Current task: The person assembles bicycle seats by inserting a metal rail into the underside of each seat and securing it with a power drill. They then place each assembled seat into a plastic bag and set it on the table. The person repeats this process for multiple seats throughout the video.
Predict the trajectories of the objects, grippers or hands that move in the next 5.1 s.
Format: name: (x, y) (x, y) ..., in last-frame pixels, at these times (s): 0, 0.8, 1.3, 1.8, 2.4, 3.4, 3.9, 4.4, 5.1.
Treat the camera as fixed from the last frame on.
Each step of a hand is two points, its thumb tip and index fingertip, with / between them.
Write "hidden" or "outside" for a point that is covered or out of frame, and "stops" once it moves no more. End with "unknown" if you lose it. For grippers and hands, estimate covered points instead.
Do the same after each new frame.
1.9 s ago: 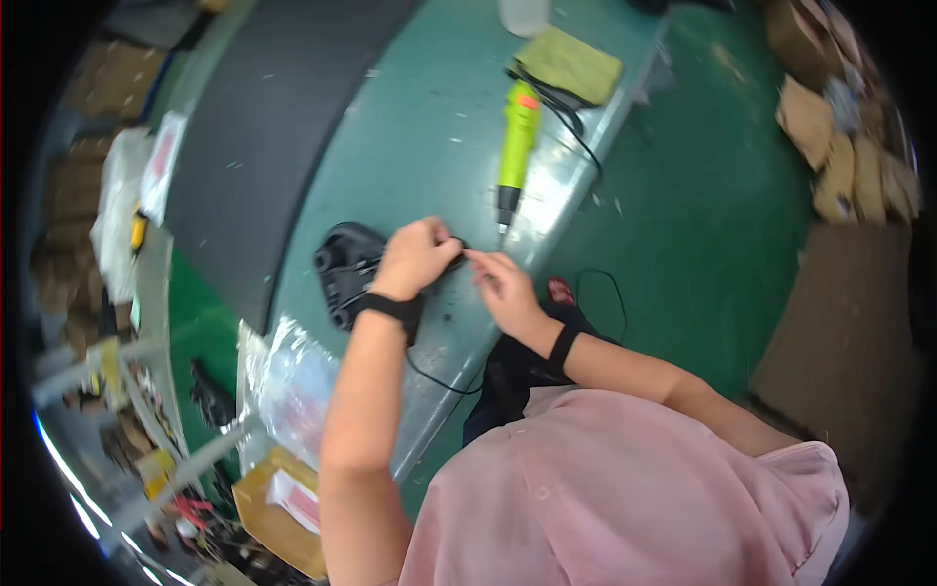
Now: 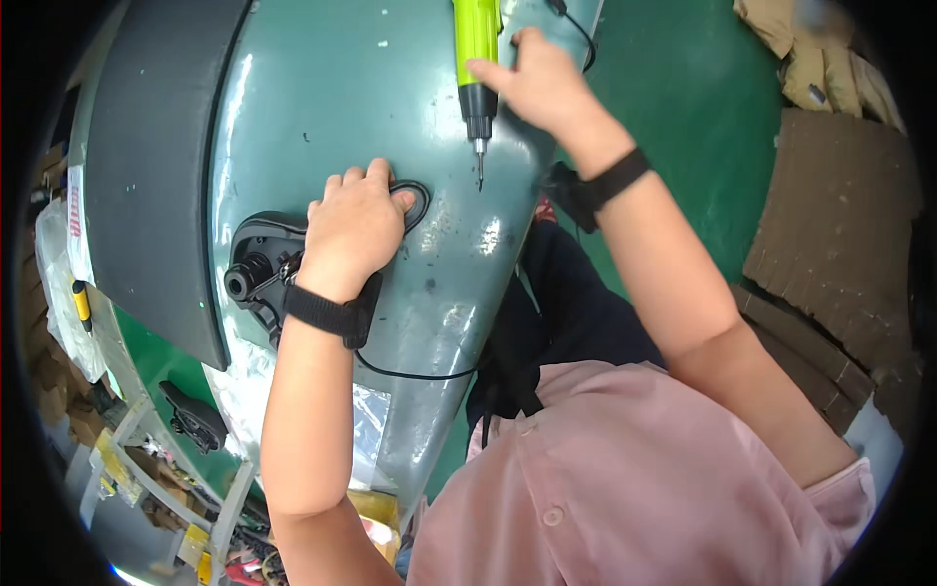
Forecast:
lime green electric screwdriver: (477, 51) outside (592, 53) (614, 175) (416, 302) (329, 316) (351, 255) (399, 195) (297, 124)
black bicycle seat: (300, 264) (317, 278) (355, 280) (357, 287) (373, 290) (320, 290) (308, 288) (294, 282) (332, 267)
left hand: (401, 197)/(380, 184) (405, 196)/(385, 186) (404, 200)/(386, 191) (407, 199)/(389, 185) (404, 193)/(388, 188) (369, 223)/(371, 228) (377, 227)/(365, 235) (372, 216)/(359, 216) (387, 198)/(382, 186)
right hand: (482, 69)/(522, 42) (635, 15)/outside (737, 36)/(545, 8) (838, 310)/(610, 35) (511, 449)/(389, 310) (352, 405)/(302, 306) (315, 276)/(322, 263) (348, 269)/(334, 186) (295, 159)/(316, 103)

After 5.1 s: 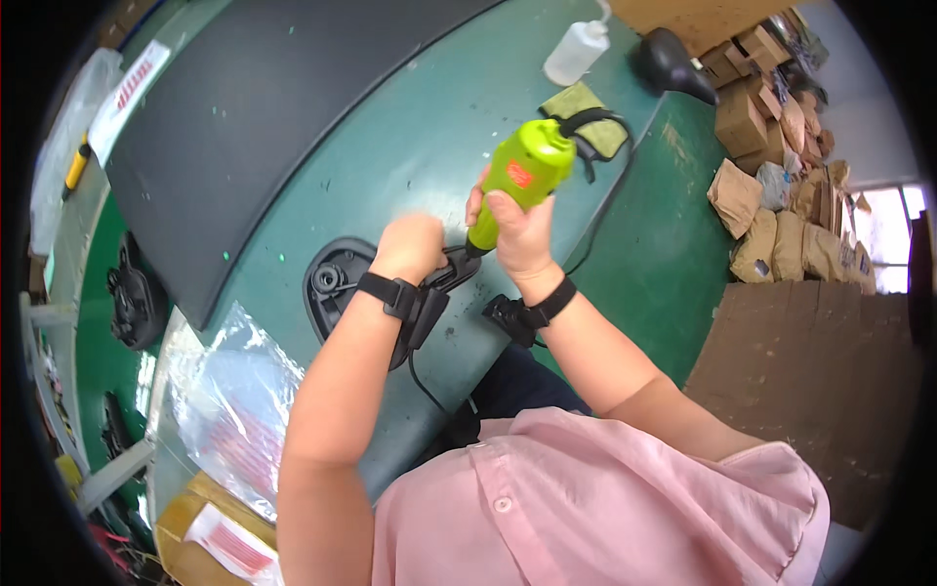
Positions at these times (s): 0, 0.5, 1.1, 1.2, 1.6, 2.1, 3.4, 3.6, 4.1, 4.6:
lime green electric screwdriver: (515, 182) (645, 145) (596, 75) (589, 74) (614, 80) stops
black bicycle seat: (366, 293) (347, 300) (395, 309) (410, 326) (374, 337) (421, 219) (296, 324) (281, 357) (298, 305) (327, 409)
clear plastic bag: (239, 403) (239, 403) (239, 403) (239, 403) (239, 403) (239, 403) (315, 433) (320, 442) (325, 447) (310, 430)
left hand: (436, 261)/(434, 251) (457, 281)/(433, 249) (505, 303)/(485, 247) (523, 314)/(497, 260) (512, 355)/(524, 303) (369, 377)/(344, 361) (300, 448)/(304, 443) (313, 444)/(312, 447) (257, 529)/(258, 521) (252, 501)/(252, 483)
right hand: (483, 194)/(484, 174) (583, 168)/(562, 147) (588, 80)/(598, 65) (584, 84)/(596, 67) (579, 136)/(568, 132) (443, 312)/(433, 315) (331, 434)/(303, 428) (314, 448)/(299, 444) (319, 400)/(299, 383) (358, 438)/(306, 431)

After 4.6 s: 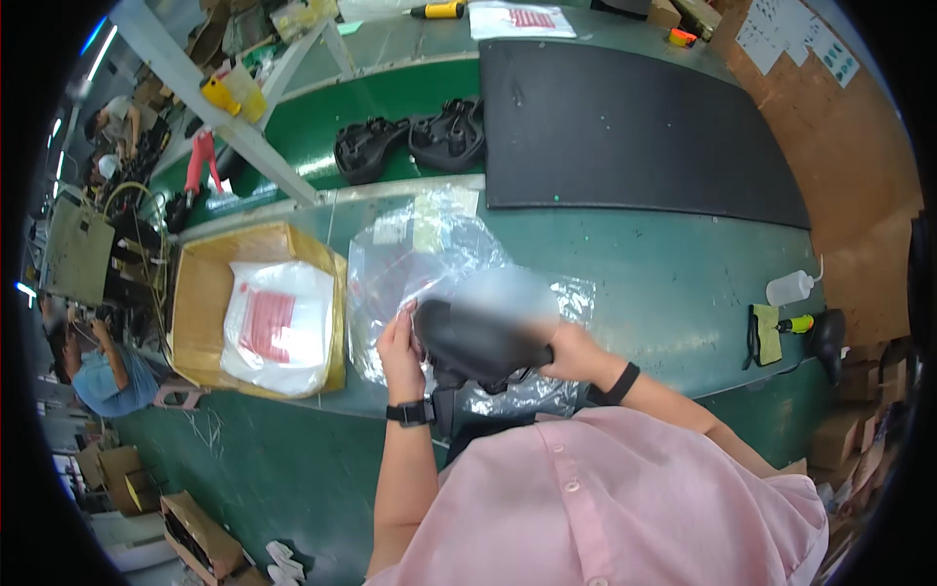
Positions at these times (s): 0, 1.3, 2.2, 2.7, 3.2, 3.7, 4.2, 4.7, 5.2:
black bicycle seat: (480, 340) (695, 94) stops
black bicycle seat: (447, 135) (442, 156) (628, 288) (608, 285) (571, 261) (507, 316) (524, 278) (726, 109) (726, 109)
black bicycle seat: (369, 146) (369, 146) (369, 146) (369, 146) (369, 146) (369, 146) (369, 146) (369, 146) (423, 141)
clear plastic bag: (476, 334) (695, 93) stops
clear plastic bag: hidden (509, 311) (508, 344) (483, 342) (502, 357) (485, 318) (543, 284) (726, 107) (726, 107)
left hand: (404, 316)/(415, 308) (432, 177)/(423, 187) (534, 367)/(516, 345) (536, 344)/(531, 349) (449, 325)/(454, 324) (506, 337)/(512, 326) (651, 360)/(676, 344) (502, 296)/(488, 263) (462, 319)/(459, 321)
right hand: (543, 364)/(522, 327) (544, 231)/(542, 216) (655, 329)/(640, 326) (615, 339)/(599, 330) (593, 323)/(596, 285) (566, 353)/(554, 322) (564, 322)/(570, 292) (616, 126)/(616, 117) (474, 138)/(457, 119)

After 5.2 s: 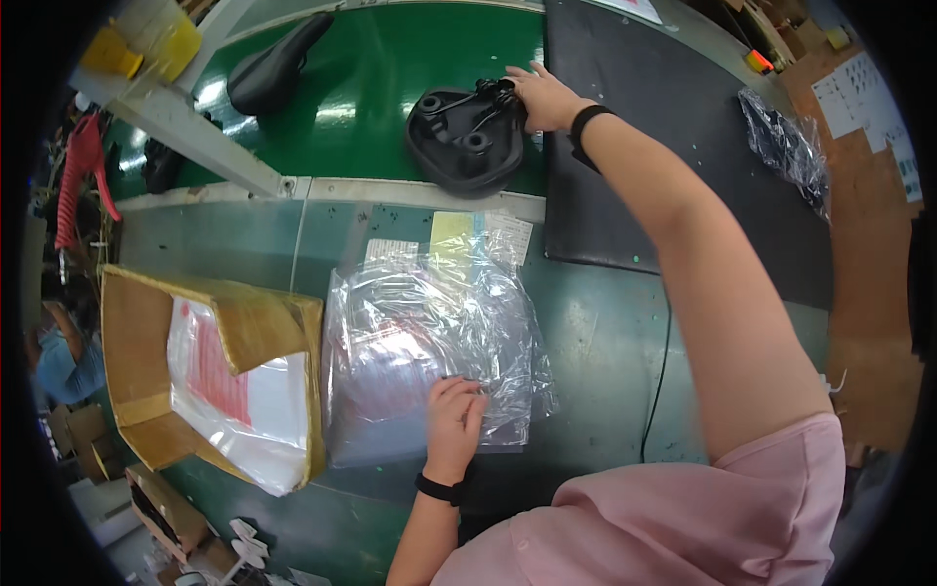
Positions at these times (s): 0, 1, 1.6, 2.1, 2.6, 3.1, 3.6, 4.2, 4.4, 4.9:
black bicycle seat: (468, 135) (669, 364) (570, 331) (509, 410) (588, 305) (830, 264) stops
black bicycle seat: (274, 70) (274, 70) (274, 70) (274, 70) (274, 70) (274, 70) (382, 57) (567, 393) (573, 438) (582, 437)
clear plastic bag: (439, 352) (520, 380) (519, 446) (515, 422) (587, 306) (833, 267) stops
left hand: (483, 401)/(479, 402) (518, 386)/(519, 388) (412, 437)/(413, 436) (462, 436)/(473, 423) (679, 508)/(704, 483) (493, 398)/(488, 351) (503, 395)/(494, 356) (479, 397)/(470, 361) (552, 424)/(537, 395) (581, 428)/(561, 394)
right hand: (526, 126)/(506, 91) (657, 426)/(648, 395) (580, 394)/(585, 356) (584, 443)/(582, 415) (629, 395)/(629, 355) (644, 101)/(646, 75) (439, 62)/(416, 26) (634, 420)/(644, 375) (625, 471)/(628, 428) (599, 448)/(624, 415)

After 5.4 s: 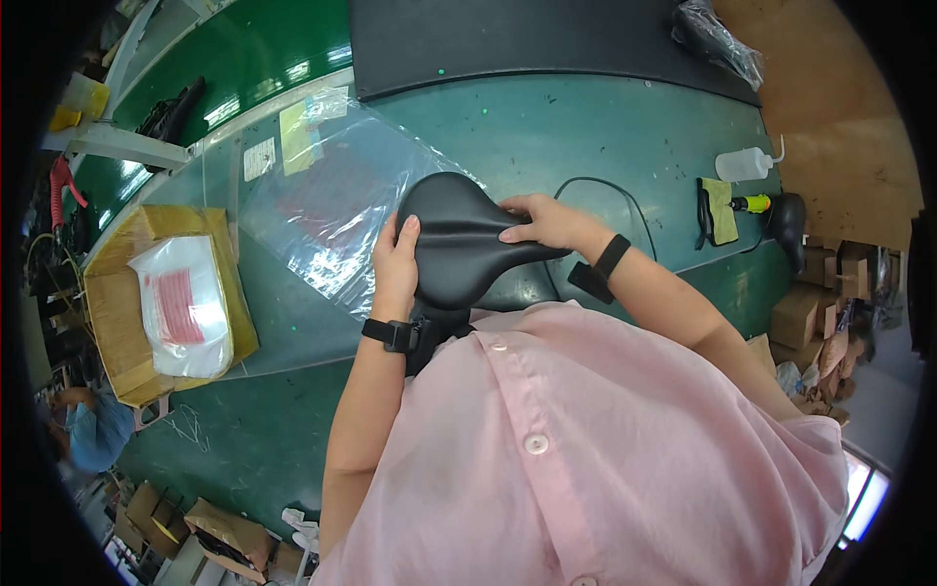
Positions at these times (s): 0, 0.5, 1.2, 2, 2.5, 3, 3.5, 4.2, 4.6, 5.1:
black bicycle seat: (461, 239) (456, 243) (502, 151) (464, 154) (480, 145) (393, 257) (405, 175) outside stops
black bicycle seat: (171, 117) (171, 117) (171, 117) (171, 117) (171, 117) (171, 117) (171, 117) (171, 117) (218, 43) (489, 47)
clear plastic bag: (344, 209) (344, 209) (376, 219) (385, 230) (405, 265) (370, 235) (420, 167) outside stops
clear plastic bag: hidden hidden hidden hidden hidden (454, 185) (454, 185) (454, 185) (454, 185) (258, 117)
left hand: (411, 218)/(408, 210) (407, 222)/(404, 214) (433, 276)/(429, 248) (455, 229)/(449, 233) (294, 244)/(298, 245) (309, 243)/(317, 232) (589, 306)/(601, 288) (385, 243)/(365, 207) (381, 248)/(362, 218) (301, 238)/(281, 213)
right hand: (503, 243)/(499, 202) (424, 238)/(446, 171) (538, 182)/(507, 195) (499, 224)/(469, 215) (513, 218)/(499, 176) (469, 281)/(441, 243) (452, 236)/(451, 200) outside (293, 64)/(288, 46) (530, 103)/(551, 69)

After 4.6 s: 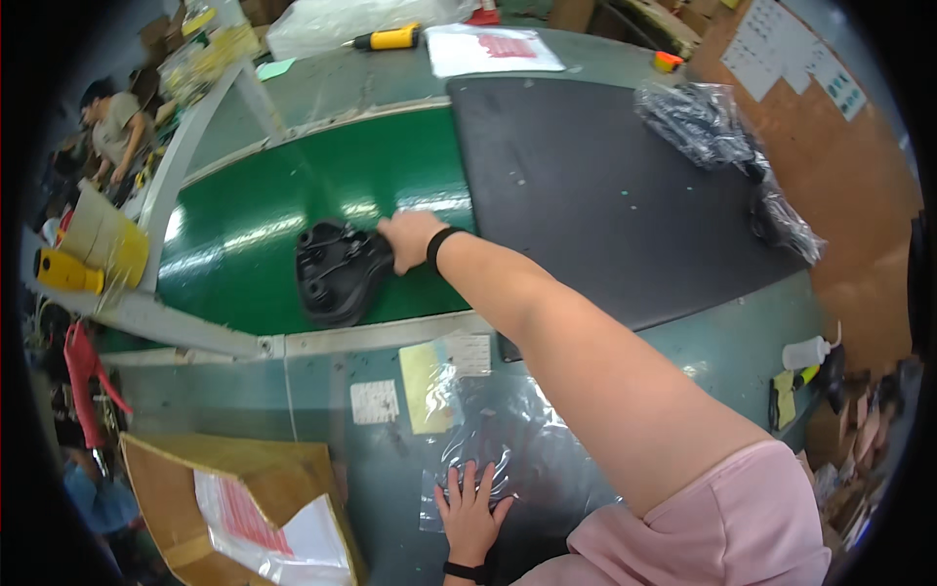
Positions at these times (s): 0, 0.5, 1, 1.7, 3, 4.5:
black bicycle seat: (344, 268) (664, 332) (709, 442) (630, 543) (722, 576) (722, 500)
clear plastic bag: (505, 447) (468, 462) (476, 477) (518, 574) (694, 524) (727, 499)
stack of red-printed plastic bags: (271, 535) (271, 535) (271, 535) (271, 535) (271, 535) (251, 521)
left hand: (511, 499)/(491, 470) (426, 489)/(404, 464) (533, 442)/(524, 442) (439, 521)/(440, 515) (707, 541)/(710, 530) (296, 557)/(299, 556)
right hand: (402, 265)/(393, 235) (673, 372)/(693, 332) (665, 436)/(655, 426) (586, 471)/(581, 442) (654, 428)/(640, 406) (301, 518)/(308, 511)

